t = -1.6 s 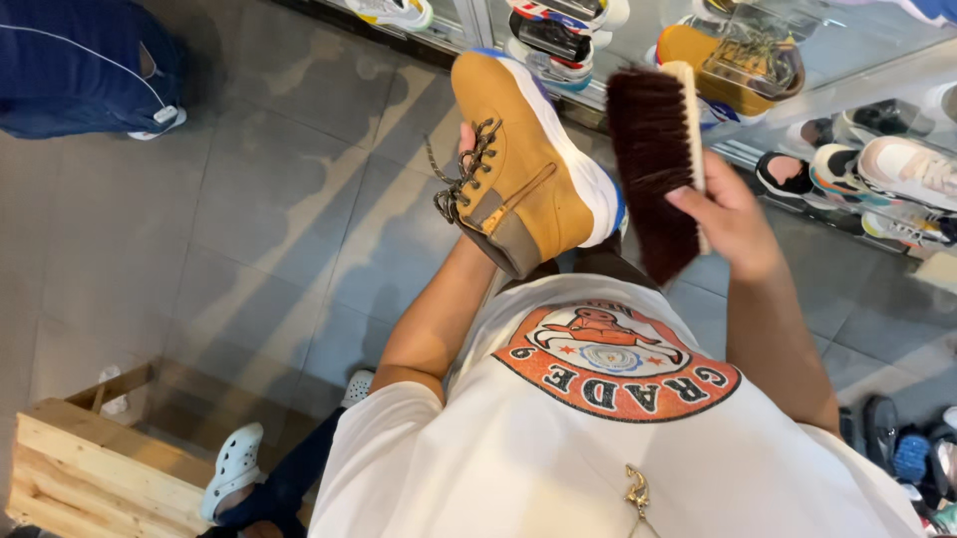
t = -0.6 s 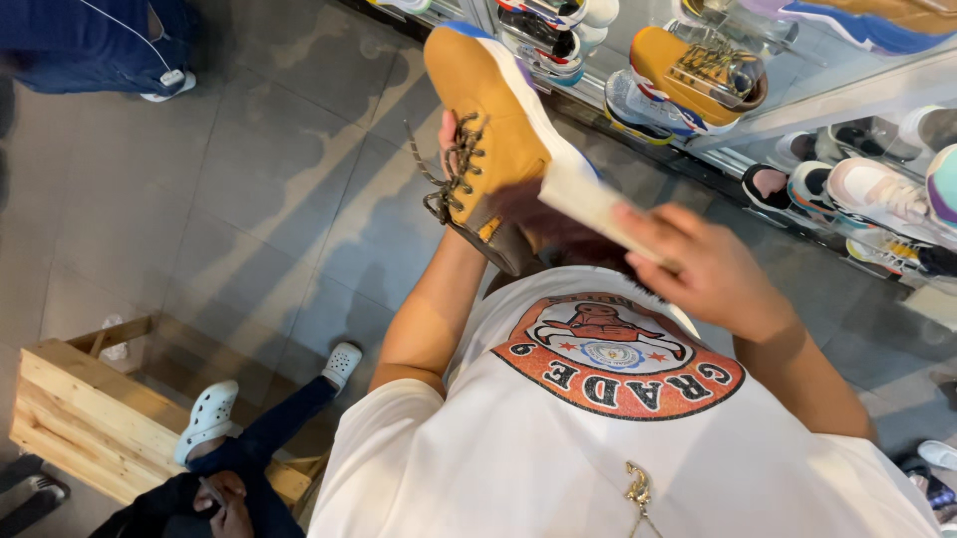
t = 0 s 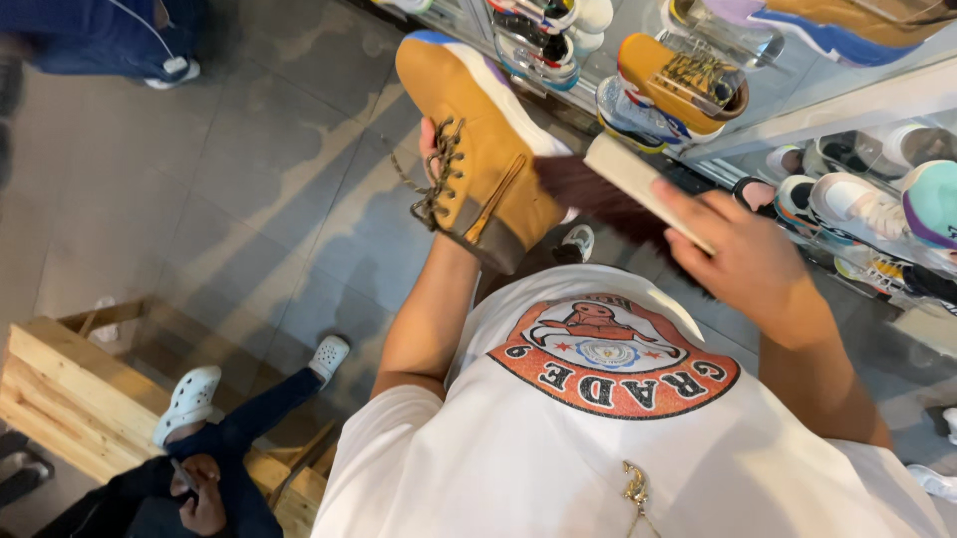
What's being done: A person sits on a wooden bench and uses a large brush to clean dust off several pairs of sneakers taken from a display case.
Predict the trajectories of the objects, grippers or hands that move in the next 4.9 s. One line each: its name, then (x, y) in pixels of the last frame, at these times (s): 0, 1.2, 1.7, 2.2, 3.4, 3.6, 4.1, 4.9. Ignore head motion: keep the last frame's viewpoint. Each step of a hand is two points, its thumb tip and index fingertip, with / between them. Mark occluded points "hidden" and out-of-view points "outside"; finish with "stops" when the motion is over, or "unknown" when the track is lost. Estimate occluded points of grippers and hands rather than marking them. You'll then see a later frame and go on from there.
tan boot with blue and purple sole: (478, 146) (354, 125) (437, 142) (445, 150) (450, 138) (437, 122) stops
large brush with dark bristles: (628, 197) (551, 199) (490, 87) (490, 125) (512, 130) (554, 113) (474, 98) (494, 110)
left hand: (432, 127)/(476, 106) (297, 107)/(341, 78) (406, 123)/(434, 81) (450, 141)/(412, 77) (412, 115)/(469, 115) (390, 112)/(435, 107) (438, 140)/(404, 117) (463, 159)/(405, 95)
right hand: (675, 245)/(661, 195) (590, 242)/(565, 195) (526, 153)/(529, 94) (544, 179)/(532, 131) (538, 158)/(552, 102) (574, 151)/(593, 89) (508, 165)/(505, 107) (522, 170)/(532, 106)

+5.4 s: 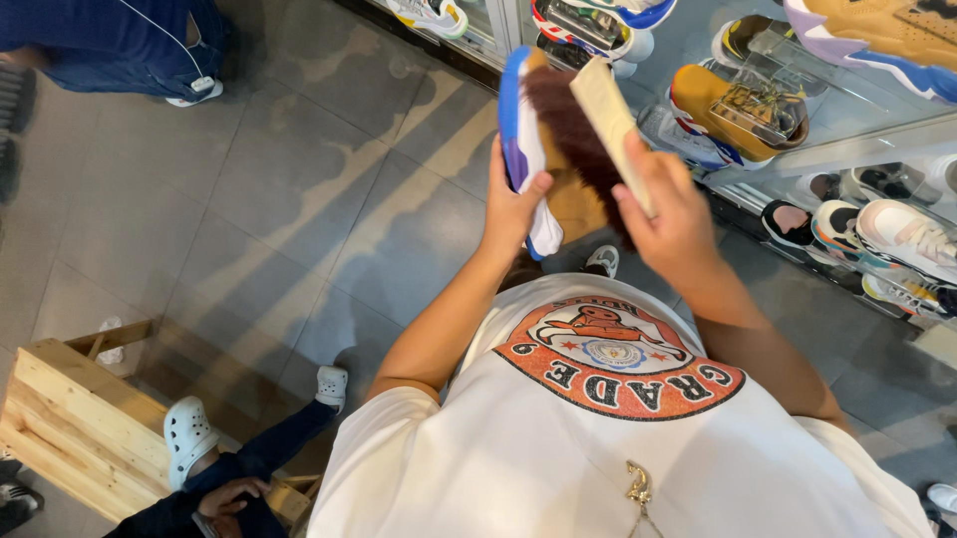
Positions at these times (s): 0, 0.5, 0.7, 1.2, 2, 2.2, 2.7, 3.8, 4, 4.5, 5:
tan boot with blue and purple sole: (549, 157) (496, 133) (496, 130) (469, 104) (523, 115) (511, 130) (534, 161) (468, 173) (490, 165) (495, 170) (541, 155)
large brush with dark bristles: (594, 142) (562, 210) (608, 143) (628, 177) (588, 198) (652, 148) (608, 205) (655, 164) (578, 213) (694, 186) (604, 241)
left hand: (555, 176)/(502, 137) (453, 120)/(459, 117) (470, 122)/(461, 125) (400, 98)/(427, 99) (441, 112)/(492, 104) (452, 131)/(503, 122) (486, 149)/(541, 146) (468, 205)/(422, 185) (509, 227)/(443, 187) (481, 231)/(448, 181) (540, 227)/(474, 150)
right hand: (623, 201)/(634, 148) (617, 254)/(591, 226) (641, 207)/(634, 166) (652, 227)/(644, 194) (629, 244)/(624, 220) (674, 214)/(680, 188) (648, 257)/(642, 238) (674, 225)/(682, 183) (628, 266)/(624, 237) (708, 244)/(727, 207) (655, 288)/(652, 256)

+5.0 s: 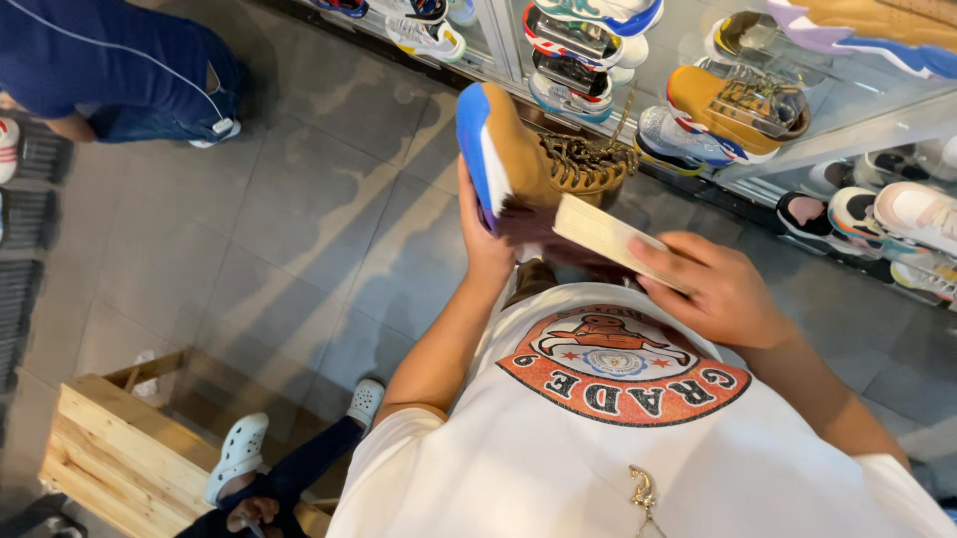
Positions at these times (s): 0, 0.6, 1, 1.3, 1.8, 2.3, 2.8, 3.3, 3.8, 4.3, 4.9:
tan boot with blue and purple sole: (531, 164) (524, 151) (532, 157) (513, 147) (545, 175) (563, 190) (513, 147) (517, 139) (532, 150) (544, 169) (540, 168)
large brush with dark bristles: (598, 242) (620, 225) (722, 164) (614, 221) (639, 141) (668, 99) (663, 162) (630, 190) (628, 156) (601, 167) (632, 140)
left hand: (534, 233)/(468, 165) (555, 226)/(466, 145) (566, 218)/(494, 135) (543, 188)/(474, 123) (577, 216)/(526, 146) (585, 233)/(549, 161) (540, 194)/(479, 123) (545, 193)/(488, 112) (561, 202)/(511, 122) (572, 217)/(530, 137) (570, 216)/(516, 139)
right hand: (653, 285)/(645, 253) (663, 276)/(662, 241) (743, 231)/(759, 187) (661, 270)/(642, 227) (672, 194)/(666, 148) (689, 174)/(711, 119) (701, 225)/(703, 175) (670, 249)/(651, 206) (670, 232)/(652, 190) (647, 225)/(630, 195) (677, 207)/(667, 168)

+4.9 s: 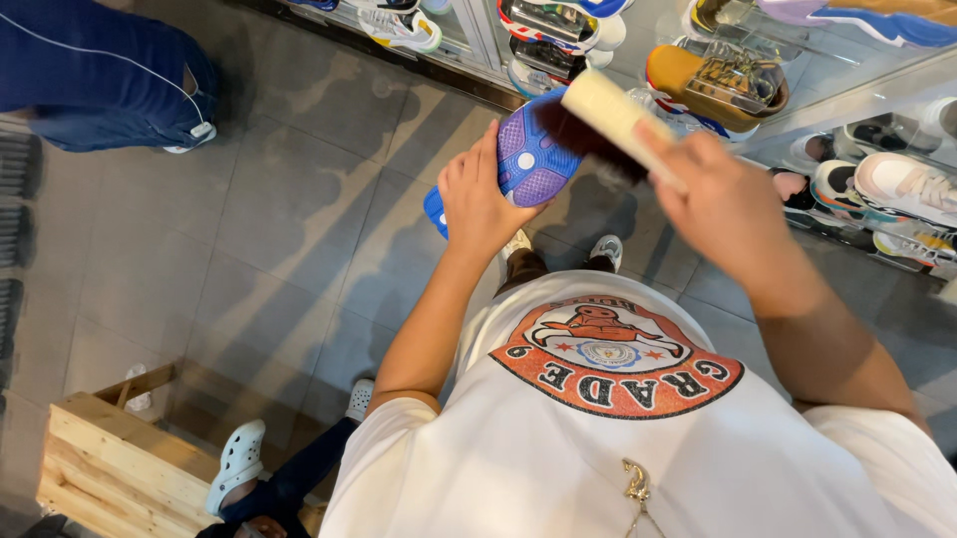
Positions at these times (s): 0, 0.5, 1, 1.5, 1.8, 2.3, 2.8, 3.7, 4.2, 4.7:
tan boot with blue and purple sole: (519, 160) (493, 139) (528, 149) (519, 117) (492, 109) (502, 120) (499, 133) (489, 207) (504, 195) (515, 215)
large brush with dark bristles: (610, 127) (584, 222) (601, 158) (552, 173) (598, 178) (623, 148) (594, 194) (690, 141) (781, 71) (767, 35)
left hand: (552, 207)/(493, 131) (532, 184)/(451, 121) (523, 167)/(487, 142) (485, 127)/(508, 146) (440, 123)/(467, 147) (443, 147)/(485, 170) (442, 153)/(494, 160) (532, 199)/(575, 198) (544, 194)/(584, 184) (538, 207)/(578, 191)
right hand: (658, 193)/(647, 154) (633, 263)/(603, 222) (630, 194)/(639, 138) (604, 222)/(575, 194) (640, 219)/(614, 197) (660, 205)/(651, 179) (634, 242)/(630, 215) (704, 201)/(719, 160) (809, 108)/(815, 65) (808, 61)/(807, 41)

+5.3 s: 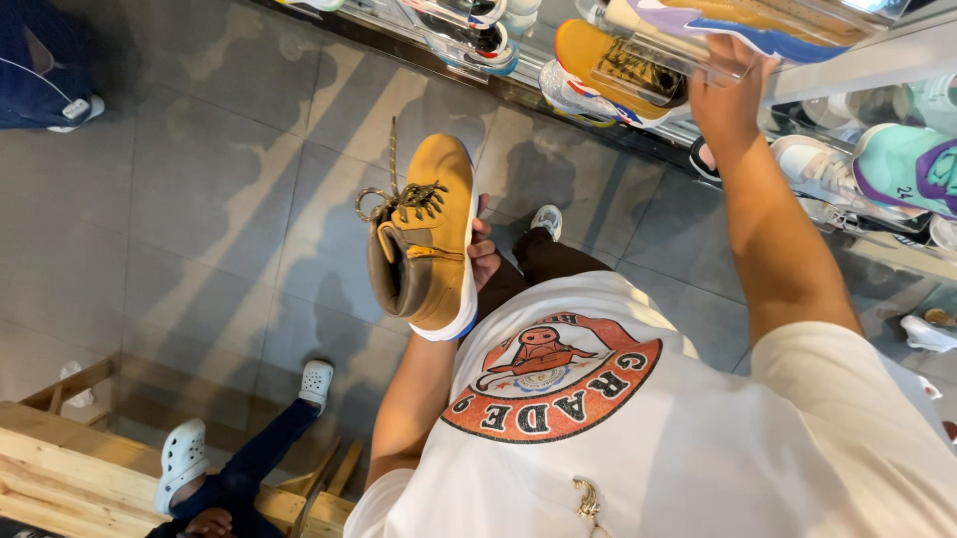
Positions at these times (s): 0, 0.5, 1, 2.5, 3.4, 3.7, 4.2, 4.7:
tan boot with blue and purple sole: (429, 239) (424, 248) (426, 240) (451, 221) (585, 202) (640, 192) (683, 119) (672, 86)
large brush with dark bristles: (658, 33) (636, 75) (661, 41) (674, 68) (661, 253) (732, 242) (778, 175) (777, 140)
left hand: (450, 228)/(487, 208) (433, 235)/(470, 213) (435, 231)/(475, 218) (430, 201)/(476, 197) (567, 243)/(528, 151) (629, 148)/(609, 155) (675, 45)/(660, 77) (640, 30)/(645, 26)
right hand: (705, 59)/(700, 61) (675, 95)/(663, 60) (705, 69)/(707, 53) (705, 73)/(704, 98) (638, 270)/(629, 270) (710, 256)/(702, 241) (773, 187)/(763, 160) (776, 151)/(773, 126)

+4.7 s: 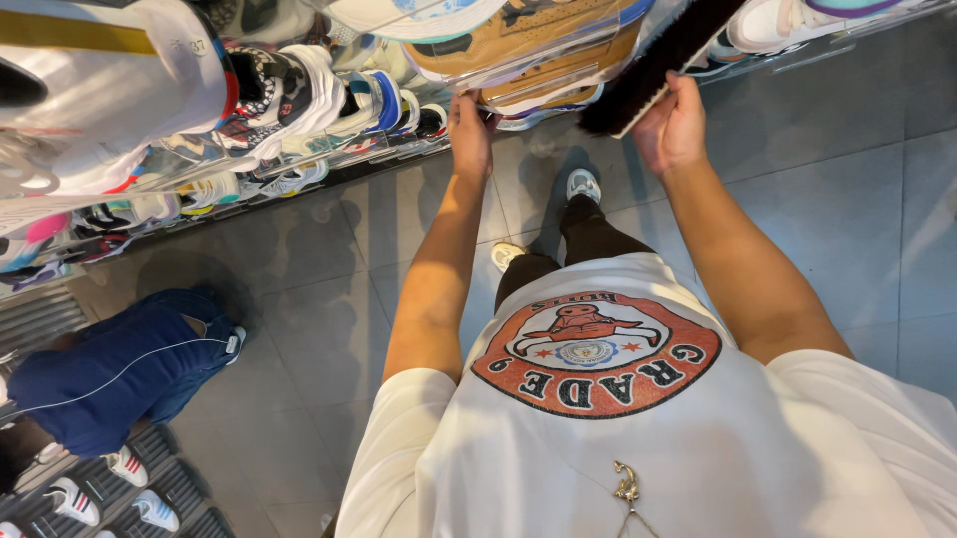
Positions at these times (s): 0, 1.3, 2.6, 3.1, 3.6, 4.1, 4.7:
tan boot with blue and purple sole: (556, 72) (521, 66) stops
large brush with dark bristles: (662, 63) (643, 106) (601, 102) (643, 121) (664, 201) (551, 270) (377, 330)
tan boot with yellow-black laces: (526, 94) (526, 94) (548, 108) (584, 105) (581, 185) (460, 277) (338, 298)
left hand: (474, 81)/(476, 75) (430, 87)/(442, 78) (496, 93)/(483, 85) (547, 106)/(522, 102) (539, 182)/(521, 170) (384, 310)/(360, 273) (305, 323)/(316, 296)
right hand: (667, 73)/(651, 53) (635, 136)/(631, 103) (603, 119)/(604, 114) (634, 136)/(626, 115) (663, 225)/(647, 190) (563, 296)/(530, 263) (403, 353)/(376, 298)

